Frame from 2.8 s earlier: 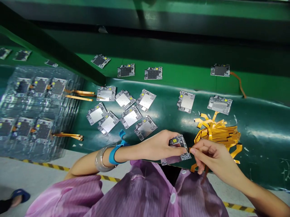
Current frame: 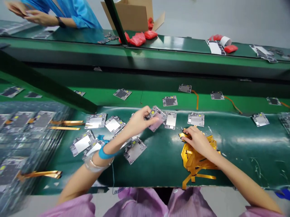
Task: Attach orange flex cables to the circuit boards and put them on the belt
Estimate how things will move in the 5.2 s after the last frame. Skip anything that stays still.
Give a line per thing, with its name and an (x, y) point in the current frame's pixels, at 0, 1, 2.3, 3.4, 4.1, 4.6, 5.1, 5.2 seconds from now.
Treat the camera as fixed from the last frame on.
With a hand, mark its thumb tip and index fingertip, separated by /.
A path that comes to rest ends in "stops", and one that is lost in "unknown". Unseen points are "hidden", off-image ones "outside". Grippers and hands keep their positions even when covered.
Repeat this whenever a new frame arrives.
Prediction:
circuit board: (156, 118) (165, 158) (160, 169) (158, 157) (179, 122) (182, 88) (181, 95) (181, 95)
circuit board: (122, 94) (122, 94) (122, 94) (122, 94) (122, 94) (147, 87) (155, 139) (160, 143)
orange flex cable: (185, 135) (169, 156) (162, 170) (162, 151) (207, 141) (198, 105) (194, 103) (194, 103)
left hand: (158, 118)/(148, 117) (175, 157)/(174, 150) (175, 165)/(170, 166) (173, 158)/(166, 159) (168, 99)/(170, 90) (152, 90)/(147, 91) (159, 133)/(150, 137) (166, 136)/(158, 141)
right hand: (184, 137)/(185, 137) (177, 149)/(181, 150) (177, 163)/(180, 167) (172, 157)/(175, 161) (188, 125)/(189, 127) (191, 91)/(190, 90) (187, 139)/(188, 140) (187, 137)/(188, 139)

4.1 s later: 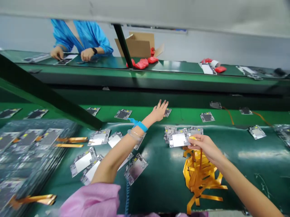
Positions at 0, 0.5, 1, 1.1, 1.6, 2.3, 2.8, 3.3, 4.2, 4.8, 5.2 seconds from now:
circuit board: (179, 139) (180, 106) (214, 116) stops
circuit board: (167, 112) (150, 107) (157, 154) (162, 159) (170, 170) (167, 173) (166, 174) (166, 175) (167, 174) (167, 166) (174, 104)
circuit board: (93, 111) (93, 111) (93, 111) (93, 111) (93, 111) (93, 111) (93, 111) (93, 111) (93, 111) (93, 111) (143, 114)
orange flex cable: (201, 154) (195, 121) (190, 120) stops
orange flex cable: hidden hidden (187, 151) (187, 151) (185, 163) (184, 174) (184, 175) (184, 177) (187, 180) (186, 164) (190, 117)
left hand: (167, 115)/(169, 106) (153, 107)/(149, 109) (161, 148)/(152, 153) (167, 151)/(160, 157) (175, 166)/(167, 171) (179, 170)/(170, 170) (176, 173)/(168, 173) (176, 175)/(168, 175) (177, 177)/(168, 179) (175, 151)/(172, 158) (145, 114)/(145, 108)
right hand: (187, 140)/(188, 141) (188, 107)/(188, 106) (187, 154)/(188, 155) (187, 152)/(189, 154) (180, 164)/(181, 167) (181, 168)/(187, 179) (180, 170)/(184, 180) (180, 173)/(184, 182) (179, 176)/(181, 187) (178, 168)/(179, 168) (184, 107)/(184, 108)

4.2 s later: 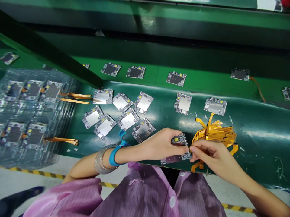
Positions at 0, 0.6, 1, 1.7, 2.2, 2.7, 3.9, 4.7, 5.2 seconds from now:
circuit board: (179, 148) (186, 145) (206, 50) outside stops
circuit board: (135, 72) (135, 72) (151, 73) (165, 102) (173, 144) (177, 150) (174, 160) (173, 157) (174, 157)
orange flex cable: (202, 157) (215, 145) (226, 80) outside stops
orange flex cable: hidden hidden hidden (209, 123) (195, 129) (204, 144) (205, 155) (203, 154) (201, 157)
left hand: (189, 150)/(178, 150) (191, 124)/(184, 130) (153, 74)/(153, 65) (167, 102)/(163, 97) (178, 135)/(176, 131) (182, 142)/(169, 141) (187, 150)/(181, 147) (186, 150)/(179, 149) (186, 154)/(180, 152)
right hand: (190, 149)/(191, 158) (191, 142)/(192, 141) (213, 66)/(211, 68) (207, 127)/(205, 127) (199, 121)/(201, 124) (190, 133)/(191, 134) (191, 144)/(193, 153) (189, 146)/(189, 153) (189, 150)/(191, 161)

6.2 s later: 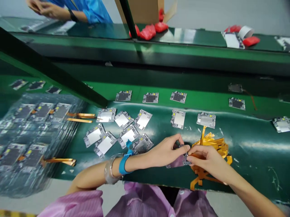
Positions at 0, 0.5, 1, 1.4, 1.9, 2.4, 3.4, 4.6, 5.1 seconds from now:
circuit board: (179, 156) (242, 93) stops
circuit board: (151, 98) (158, 96) (159, 94) (166, 125) (172, 134) (152, 133) (170, 137) (180, 149) (182, 148)
circuit board with orange cable: (206, 120) (206, 120) (206, 120) (206, 120) (207, 119) (210, 91) (243, 89) stops
orange flex cable: (198, 156) (231, 97) stops
orange flex cable: hidden hidden hidden hidden hidden hidden (220, 153) (200, 149) (199, 147)
left hand: (189, 144)/(183, 148) (161, 96)/(160, 90) (161, 97)/(155, 98) (169, 126)/(162, 125) (174, 134)/(169, 133) (158, 130)/(151, 131) (172, 137)/(165, 137) (187, 149)/(180, 147) (186, 152)/(178, 154)
right hand: (187, 156)/(189, 158) (223, 88)/(222, 93) (208, 134)/(206, 136) (201, 153)/(200, 154) (202, 126)/(205, 118) (207, 81)/(208, 83) (216, 151)/(220, 152) (194, 148)/(197, 146) (191, 148)/(192, 150)

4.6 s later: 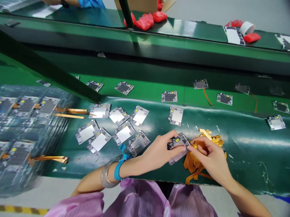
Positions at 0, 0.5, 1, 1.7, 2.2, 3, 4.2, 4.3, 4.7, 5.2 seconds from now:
circuit board: (178, 148) (180, 146) (172, 153) (171, 157) (171, 152) (193, 85) stops
circuit board: (124, 88) (124, 88) (124, 88) (124, 88) (124, 88) (157, 91) (178, 149) (179, 149) (174, 149) (171, 154)
orange flex cable: (198, 147) (197, 145) (190, 148) (192, 156) (189, 156) (205, 96) stops
orange flex cable: hidden hidden hidden hidden hidden hidden (194, 147) (194, 147) (195, 144) (194, 156)
left hand: (184, 147)/(177, 144) (183, 150)/(175, 152) (185, 150)/(176, 151) (182, 159)/(181, 157) (182, 154)/(172, 156) (156, 97)/(160, 86) (181, 152)/(171, 152) (181, 151)/(172, 152) (183, 148)/(173, 145) (182, 154)/(172, 152)
right hand: (191, 146)/(194, 144) (188, 146)/(189, 148) (190, 149)/(191, 154) (184, 157)/(186, 162) (182, 154)/(181, 157) (204, 93)/(203, 95) (187, 146)/(186, 148) (187, 145)/(186, 148) (193, 148)/(193, 148) (185, 151)/(187, 161)

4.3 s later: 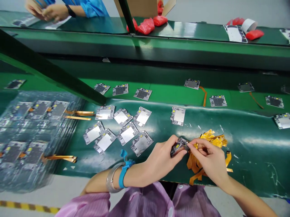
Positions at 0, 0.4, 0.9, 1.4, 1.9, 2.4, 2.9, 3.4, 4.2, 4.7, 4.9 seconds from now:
circuit board: (180, 146) (176, 147) (173, 153) (172, 154) (172, 149) (185, 82) stops
circuit board: (121, 89) (121, 89) (121, 89) (121, 89) (121, 89) (147, 89) (156, 96) (167, 132) (174, 148) (168, 153) (176, 156)
orange flex cable: (197, 146) (198, 143) (197, 155) (201, 168) (189, 150) (197, 97) stops
orange flex cable: hidden hidden hidden hidden (223, 166) (223, 166) (223, 166) (223, 164) (227, 158) (229, 136) (218, 142)
left hand: (183, 151)/(174, 151) (185, 147)/(175, 144) (185, 153)/(174, 151) (184, 156)/(180, 155) (186, 147)/(181, 148) (152, 90)/(149, 83) (158, 96)/(153, 94) (167, 130)/(161, 128) (176, 137)/(171, 134) (176, 131)/(168, 128) (182, 134)/(173, 130)
right hand: (189, 144)/(189, 147) (195, 147)/(195, 147) (187, 150)/(189, 160) (184, 154)/(188, 163) (181, 153)/(182, 153) (195, 82)/(194, 82) (205, 141)/(202, 143) (235, 156)/(237, 158) (225, 149)/(226, 152) (252, 125)/(254, 125) (210, 130)/(213, 126)

